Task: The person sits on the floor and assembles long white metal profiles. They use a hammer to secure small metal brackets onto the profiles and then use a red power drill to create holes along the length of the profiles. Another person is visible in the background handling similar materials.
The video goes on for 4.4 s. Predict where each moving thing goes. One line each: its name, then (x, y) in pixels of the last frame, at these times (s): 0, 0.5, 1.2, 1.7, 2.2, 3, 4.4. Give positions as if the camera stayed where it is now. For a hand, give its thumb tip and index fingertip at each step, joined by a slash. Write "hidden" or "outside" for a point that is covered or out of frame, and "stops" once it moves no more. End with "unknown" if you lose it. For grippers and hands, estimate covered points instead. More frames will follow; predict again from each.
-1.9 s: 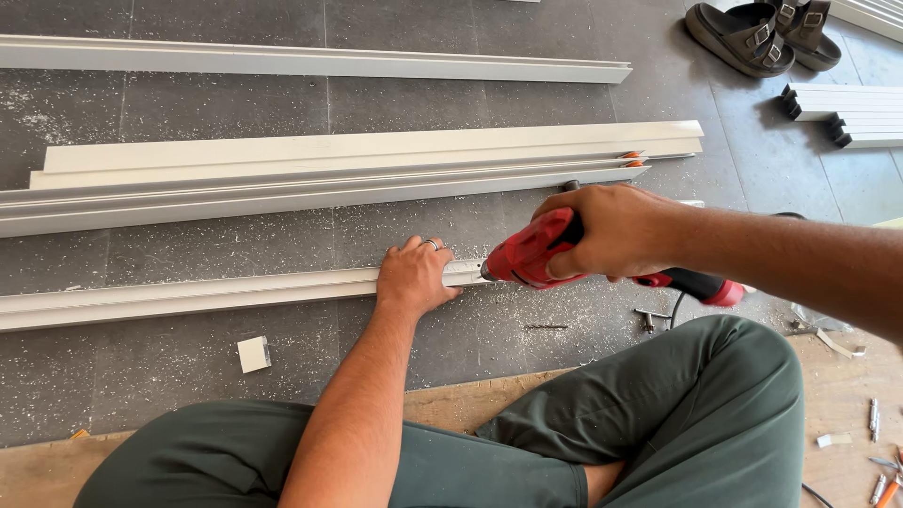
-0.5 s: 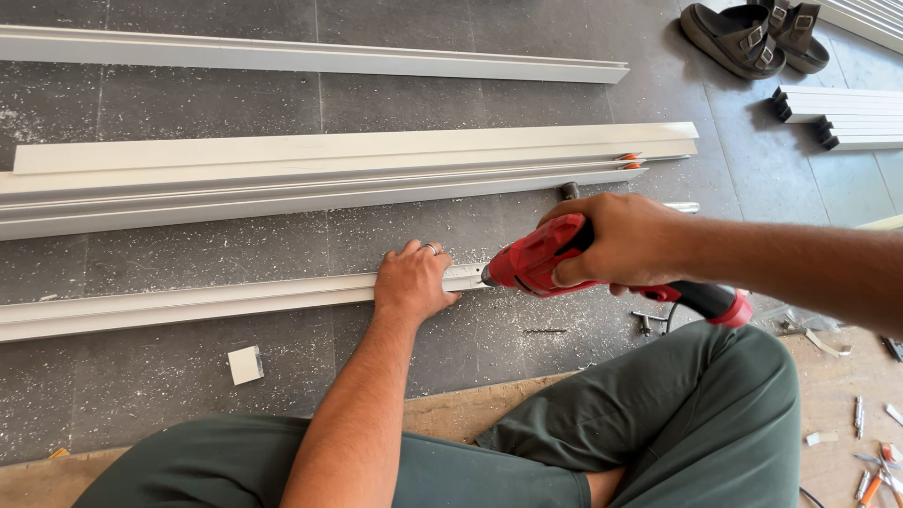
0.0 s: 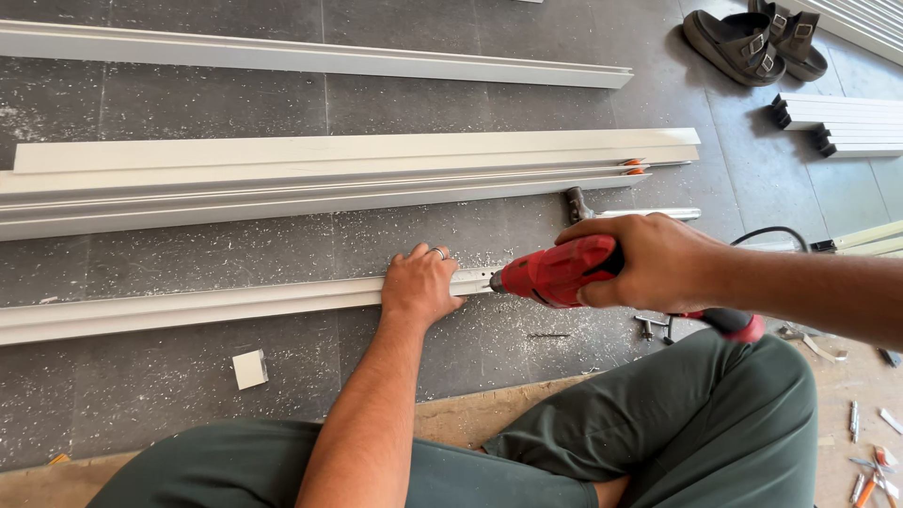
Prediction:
red corded power drill: (571, 270) (571, 278) (569, 281) (564, 277) (547, 264) (549, 264) (587, 251)
right hand: (582, 303)/(562, 240) (598, 317)/(544, 252) (608, 312)/(541, 258) (612, 312)/(533, 265) (596, 280)/(508, 263) (592, 282)/(518, 256) (609, 286)/(569, 223)

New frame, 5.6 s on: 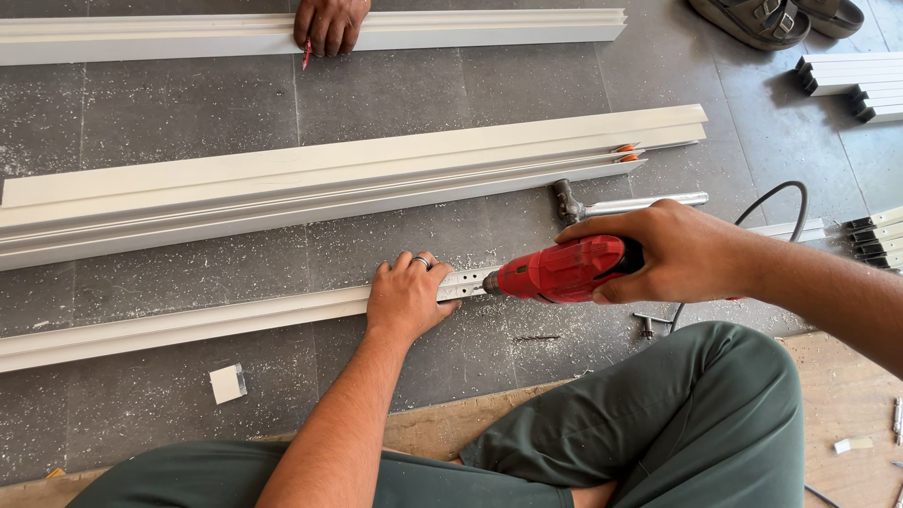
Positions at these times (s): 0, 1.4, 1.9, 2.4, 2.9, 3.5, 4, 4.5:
red corded power drill: (573, 268) (548, 257) (552, 258) (552, 258) (533, 264) (534, 262) (544, 268) (546, 267)
right hand: (587, 305)/(558, 235) (577, 292)/(529, 227) (578, 294)/(533, 228) (579, 293)/(534, 223) (558, 295)/(521, 236) (556, 293)/(515, 231) (565, 301)/(531, 237) (567, 303)/(533, 240)

